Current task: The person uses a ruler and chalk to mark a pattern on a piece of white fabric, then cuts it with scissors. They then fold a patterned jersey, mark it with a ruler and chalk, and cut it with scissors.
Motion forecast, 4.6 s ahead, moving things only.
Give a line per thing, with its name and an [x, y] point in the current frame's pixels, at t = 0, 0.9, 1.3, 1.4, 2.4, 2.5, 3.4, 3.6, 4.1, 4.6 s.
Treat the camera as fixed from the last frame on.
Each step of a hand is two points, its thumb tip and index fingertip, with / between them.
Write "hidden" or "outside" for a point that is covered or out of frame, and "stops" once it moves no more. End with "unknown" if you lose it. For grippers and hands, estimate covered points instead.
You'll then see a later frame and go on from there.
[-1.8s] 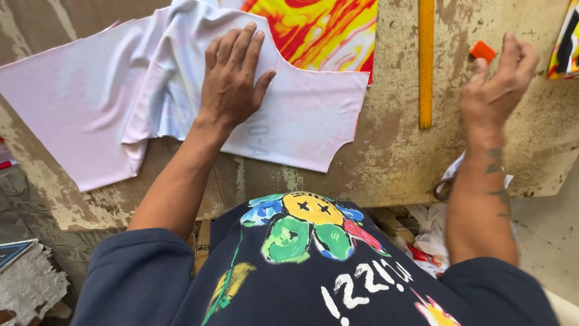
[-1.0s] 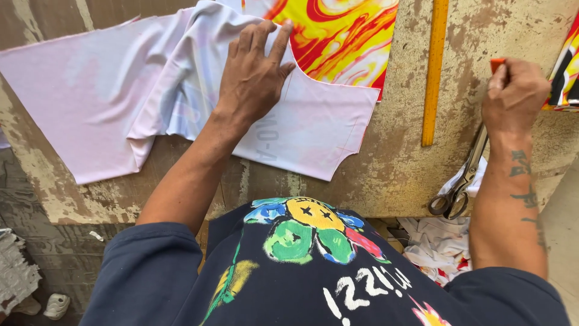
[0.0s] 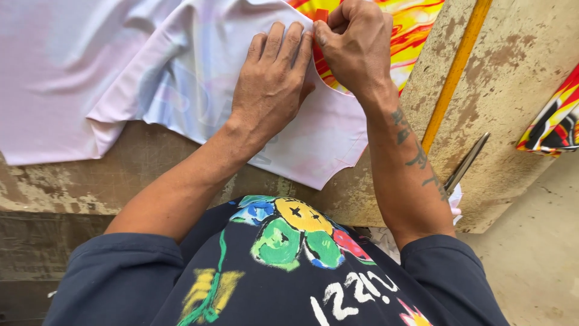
orange tailor's chalk: [321, 18] [326, 82] [401, 107] [394, 108] hidden hidden hidden [316, 118] [300, 107] [324, 57]
yellow ruler: [458, 68] [458, 68] [458, 68] [458, 68] [458, 68] [451, 93] [295, 22] [303, 10] outside outside
left hand: [308, 78]/[306, 29] [315, 88]/[305, 36] [327, 94]/[316, 40] [343, 120]/[340, 82] [304, 80]/[315, 60] [282, 49]/[297, 29] outside [280, 58]/outside [272, 45]/outside [271, 45]/outside
right hand: [318, 24]/[327, 36] [330, 86]/[329, 81] [405, 111]/[409, 101] [396, 112]/[398, 104] [434, 131]/[450, 140] [422, 133]/[447, 134] [299, 84]/[303, 93] [352, 116]/[327, 102] [306, 109]/[306, 95] [326, 54]/[331, 61]

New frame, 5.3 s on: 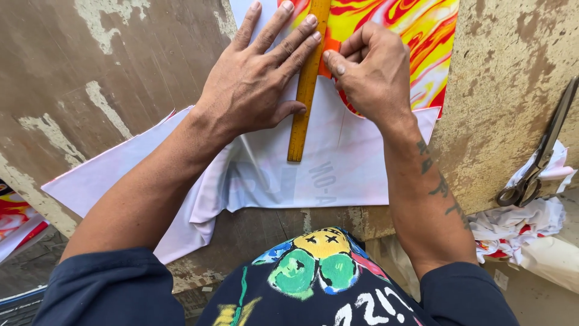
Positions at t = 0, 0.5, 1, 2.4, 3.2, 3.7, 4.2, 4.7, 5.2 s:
orange tailor's chalk: [329, 54] outside outside hidden [510, 160] [409, 190] [401, 190] [404, 186] [409, 178]
yellow ruler: [309, 68] [308, 45] outside hidden hidden hidden hidden hidden hidden
left hand: [302, 110]/[318, 32] [300, 110]/[316, 33] [327, 2]/outside unknown
right hand: [327, 55]/[343, 60] outside/[346, 9] outside unknown

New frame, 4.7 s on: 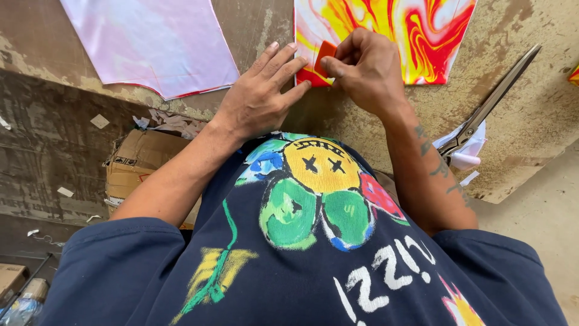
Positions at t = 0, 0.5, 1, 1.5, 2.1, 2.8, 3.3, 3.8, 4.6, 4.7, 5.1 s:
orange tailor's chalk: [325, 56] [334, 38] outside [348, 19] [319, 68] [322, 59] [331, 39] hidden hidden hidden hidden
large metal scissors: [472, 125] [472, 125] [472, 125] [472, 125] [472, 125] [472, 125] [472, 125] [472, 125] [472, 125] [472, 125] [459, 130]
left hand: [293, 92]/[310, 81] [307, 83]/[310, 73] [312, 78]/[311, 71] outside [298, 91]/[307, 82] [301, 91]/[307, 81] [311, 79]/[305, 73] [314, 80]/[307, 72] [326, 45]/[330, 3] [317, 55]/[331, 6] [286, 27]/outside
right hand: [320, 61]/[335, 62] [330, 36]/[348, 43] outside outside [318, 75]/[329, 76] [318, 65]/[330, 66] [326, 40]/[341, 45] outside outside outside [452, 141]/[465, 139]

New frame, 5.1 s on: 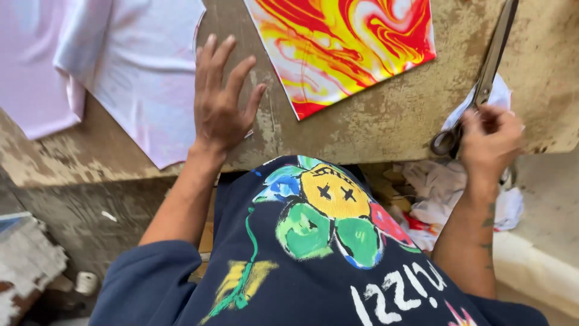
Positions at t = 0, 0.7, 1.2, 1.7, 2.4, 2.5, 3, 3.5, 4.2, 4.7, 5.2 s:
large metal scissors: [481, 92] [441, 174] [338, 173] [335, 165] [321, 163] [317, 163] [300, 158] [289, 145] [306, 110] [323, 86] [323, 102]
left hand: [267, 81]/[256, 59] [284, 95]/[265, 53] unknown
right hand: [471, 109]/[484, 102] [444, 175]/[457, 157] [338, 213]/[347, 177] [332, 206]/[344, 169] [309, 203]/[330, 167] [304, 202]/[327, 168] [278, 189]/[309, 161] [263, 178]/[298, 149] [298, 145]/[312, 118] [313, 120]/[326, 98] [327, 138]/[329, 109]

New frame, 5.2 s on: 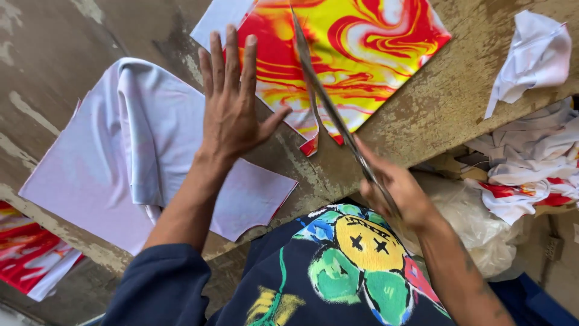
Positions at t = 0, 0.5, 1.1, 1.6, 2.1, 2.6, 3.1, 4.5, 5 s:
large metal scissors: [348, 140] [440, 171] [446, 141] [380, 156] [367, 141] [351, 119] [346, 108] [395, 3] [369, 10]
red and yellow swirl fabric piece: [353, 54] [341, 31] [326, 29] stops
white and red fabric offcut: [271, 68] [255, 99] [296, 165] [289, 162] [289, 157] [286, 154] [276, 147] [257, 126] [237, 121]
left hand: [297, 103]/[252, 41] [363, 78]/[338, 30] [312, 182]/[305, 174] [288, 138]/[271, 135] [289, 139]/[270, 133] [287, 138]/[270, 131] [290, 139]/[269, 132] [281, 138]/[261, 118] [262, 138]/[255, 119]
right hand: [367, 171]/[357, 138] [460, 221]/[457, 177] [460, 193]/[447, 150] [382, 207]/[374, 161] [362, 194]/[360, 148] [342, 178]/[343, 132] [337, 170]/[337, 126] [397, 51]/[356, 24] [370, 35]/[332, 21]

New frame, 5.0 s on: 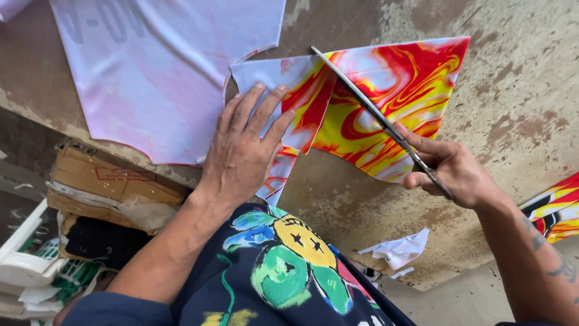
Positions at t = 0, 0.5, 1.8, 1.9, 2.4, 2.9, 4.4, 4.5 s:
large metal scissors: [387, 127] [376, 156] [433, 221] stops
folded jersey panel with white reverse side: [136, 50] [136, 50] outside outside hidden hidden outside outside
red and yellow swirl fabric piece: [391, 100] [391, 100] [452, 74] [463, 69] outside outside hidden hidden
white and red fabric offcut: [294, 113] [276, 158] [387, 248] stops
left hand: [271, 131]/[289, 113] [278, 191]/[283, 187] unknown
right hand: [409, 182]/[395, 129] [367, 238]/[388, 186] [374, 86]/[453, 51] [400, 92]/[467, 46] outside outside [332, 166]/[369, 183] [332, 166]/[368, 183]

